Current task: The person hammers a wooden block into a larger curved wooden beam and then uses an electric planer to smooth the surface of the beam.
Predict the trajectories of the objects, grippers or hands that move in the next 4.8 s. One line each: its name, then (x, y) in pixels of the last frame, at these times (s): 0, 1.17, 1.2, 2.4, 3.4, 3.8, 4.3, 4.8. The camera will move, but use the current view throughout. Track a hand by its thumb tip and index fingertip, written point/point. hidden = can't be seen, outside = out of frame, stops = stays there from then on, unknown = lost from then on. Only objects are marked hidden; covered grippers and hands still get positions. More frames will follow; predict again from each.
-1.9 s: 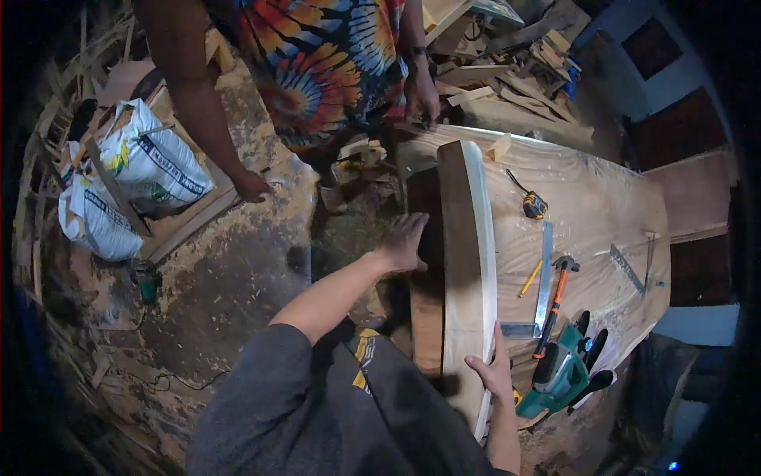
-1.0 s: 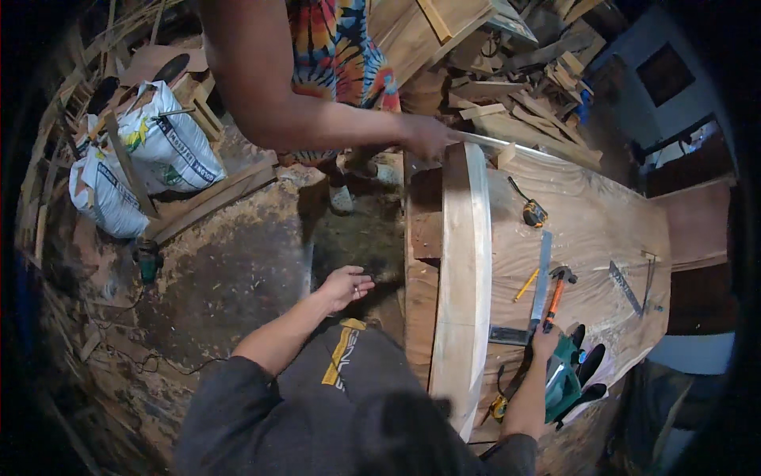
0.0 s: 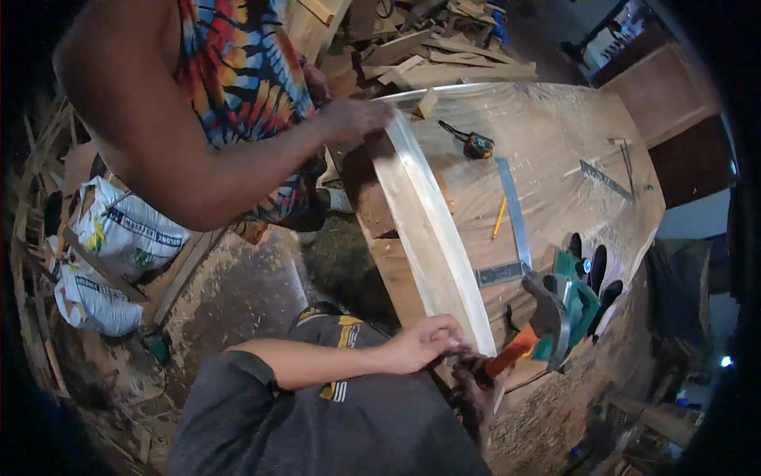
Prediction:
orange-handled claw hammer: (523, 342) (431, 288) (425, 282) (381, 229) (414, 308) (429, 332) (386, 227) (396, 271)
left hand: (454, 339)/(457, 339) (372, 226)/(368, 223) (369, 218)/(366, 215) (376, 208)/(375, 204) (378, 224)/(374, 199) stops
right hand: (459, 370)/(466, 356) (438, 331)/(441, 331) (434, 326)/(437, 323) (404, 272)/(417, 269) (391, 291)/(400, 279) (401, 285)/(415, 286) (397, 272)/(409, 268) (399, 276)/(412, 258)

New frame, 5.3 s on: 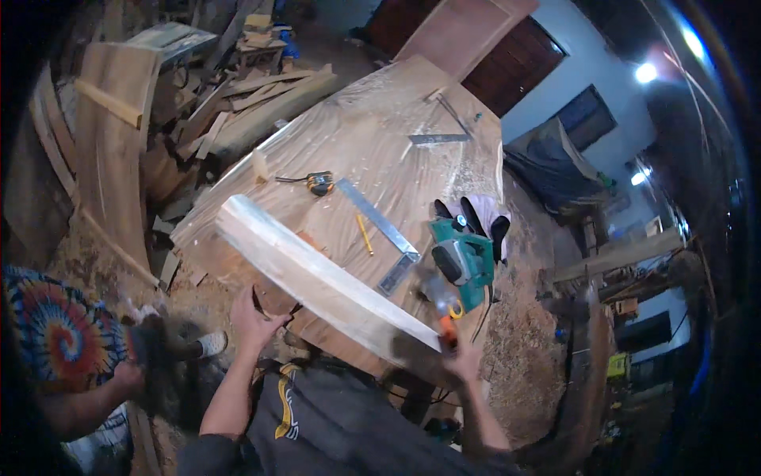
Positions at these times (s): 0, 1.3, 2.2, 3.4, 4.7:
orange-handled claw hammer: (447, 324) (489, 304) (484, 305) (420, 258) (357, 236)
left hand: (286, 315)/(252, 282) (387, 252)/(383, 245) (378, 244)/(375, 240) (294, 233)/(292, 229) (297, 236)/(295, 235)
right hand: (441, 339)/(448, 330) (479, 327)/(485, 320) (481, 314)/(485, 309) (428, 280)/(424, 282) (369, 256)/(371, 251)

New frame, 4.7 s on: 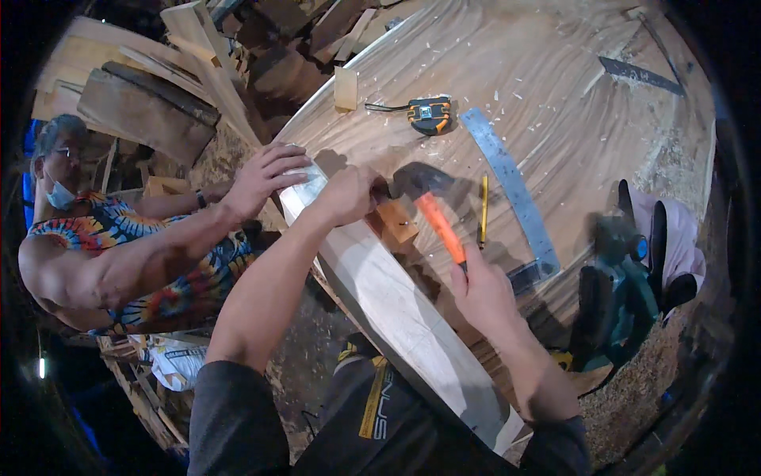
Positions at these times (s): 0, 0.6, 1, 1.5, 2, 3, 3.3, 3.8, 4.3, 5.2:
orange-handled claw hammer: (442, 228) (485, 196) (489, 197) (436, 227) (462, 209) (550, 187) stops
green electric planer: (616, 297) (616, 297) (616, 297) (616, 297) (616, 297) (609, 298) (616, 282) (602, 415) outside (420, 447)
left hand: (376, 195)/(378, 191) (359, 202)/(354, 200) (356, 203)/(350, 198) (358, 203)/(353, 197) (357, 202)/(352, 195) (431, 361)/(426, 318) (424, 360)/(407, 313) (393, 388)/(393, 378) outside/(396, 469) (403, 449)/(387, 425)
right hand: (455, 263)/(467, 252) (469, 251)/(480, 238) (461, 253)/(472, 240) (451, 252)/(462, 242) (450, 252)/(462, 242) (635, 286)/(659, 275) (635, 292)/(639, 286) (609, 441)/(620, 431) outside outside/(420, 473)

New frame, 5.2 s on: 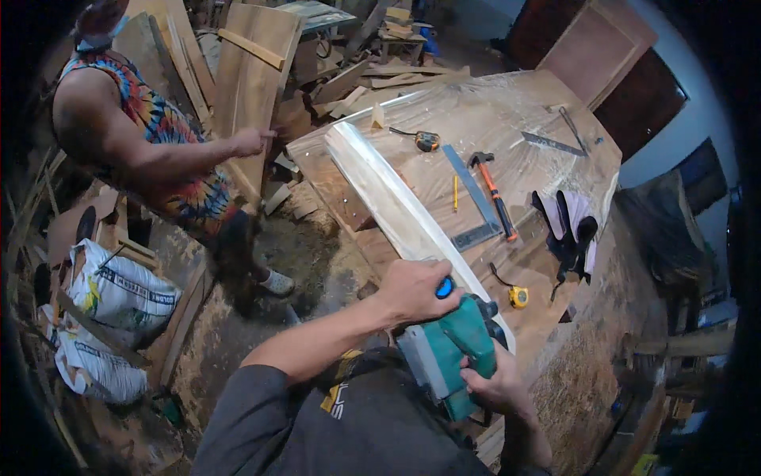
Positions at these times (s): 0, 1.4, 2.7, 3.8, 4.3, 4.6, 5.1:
green electric planer: (449, 345) (353, 102) (384, 143) hidden (496, 260) (453, 227) (422, 206)
left hand: (460, 288)/(440, 276) (307, 152)/(319, 155) (319, 145)/(329, 150) (322, 151)/(314, 154) (319, 147)/(315, 153) (327, 146)/(327, 154) (315, 154)/(320, 157)
right hand: (462, 369)/(467, 352) (359, 101)/(359, 117) (434, 187)/(430, 195) unknown

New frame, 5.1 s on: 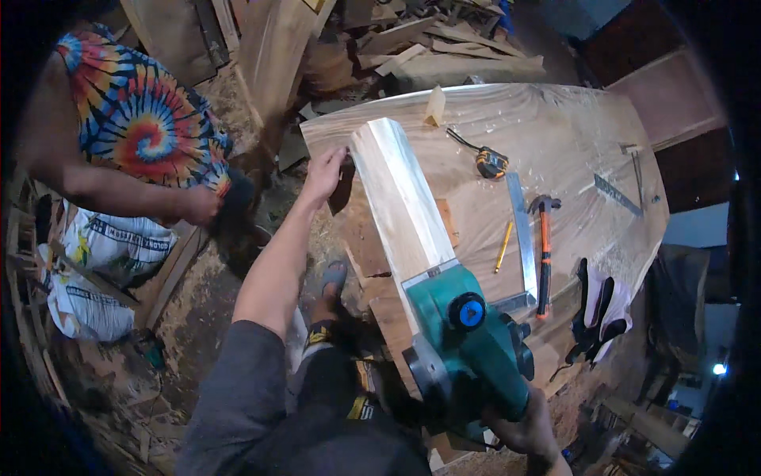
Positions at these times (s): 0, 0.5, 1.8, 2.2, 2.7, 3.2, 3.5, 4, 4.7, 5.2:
green electric planer: (466, 345) (406, 178) (399, 165) (470, 344) (384, 113) (503, 375) (538, 382) (539, 375) (503, 339) (482, 380)
left hand: (345, 145)/(352, 147) (318, 141)/(343, 150) (323, 137)/(346, 149) (327, 138)/(358, 143) (319, 146)/(340, 148) (320, 152)/(323, 156) (321, 153)/(325, 157) (317, 178)/(312, 173) (329, 148)/(319, 134) (346, 157)/(346, 136)
right hand: (486, 415)/(491, 387) (409, 163)/(414, 152) (429, 114)/(421, 155) (520, 406)/(513, 379) (395, 98)/(403, 111) (523, 421)/(529, 402) (534, 412)/(549, 413) (553, 405)/(575, 405) (520, 416)/(531, 391) (493, 443)/(500, 419)

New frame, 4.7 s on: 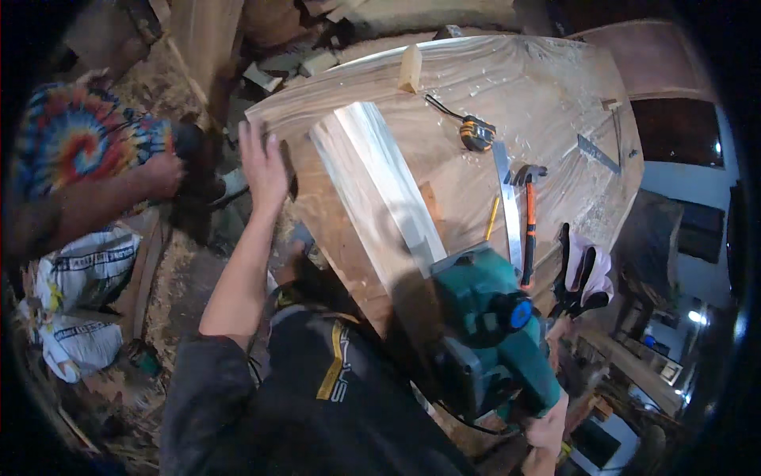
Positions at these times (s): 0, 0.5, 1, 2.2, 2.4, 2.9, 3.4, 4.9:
green electric planer: (493, 336) (474, 368) (425, 262) (411, 243) (372, 147) (486, 404) (476, 447) (496, 374)
left hand: (275, 135)/(261, 118) (297, 140)/(294, 115) (280, 148)/(259, 137) (281, 147)/(263, 137) (262, 148)/(249, 138) (361, 199)/(346, 160) (384, 265)/(402, 231) (301, 154)/(302, 154)
right hand: (513, 408)/(522, 385) (489, 421)/(494, 400) (445, 303)/(448, 266) (460, 258)/(447, 244) (354, 45)/(353, 89) (496, 453)/(504, 431) (488, 466)/(487, 466) (537, 460)/(551, 436)

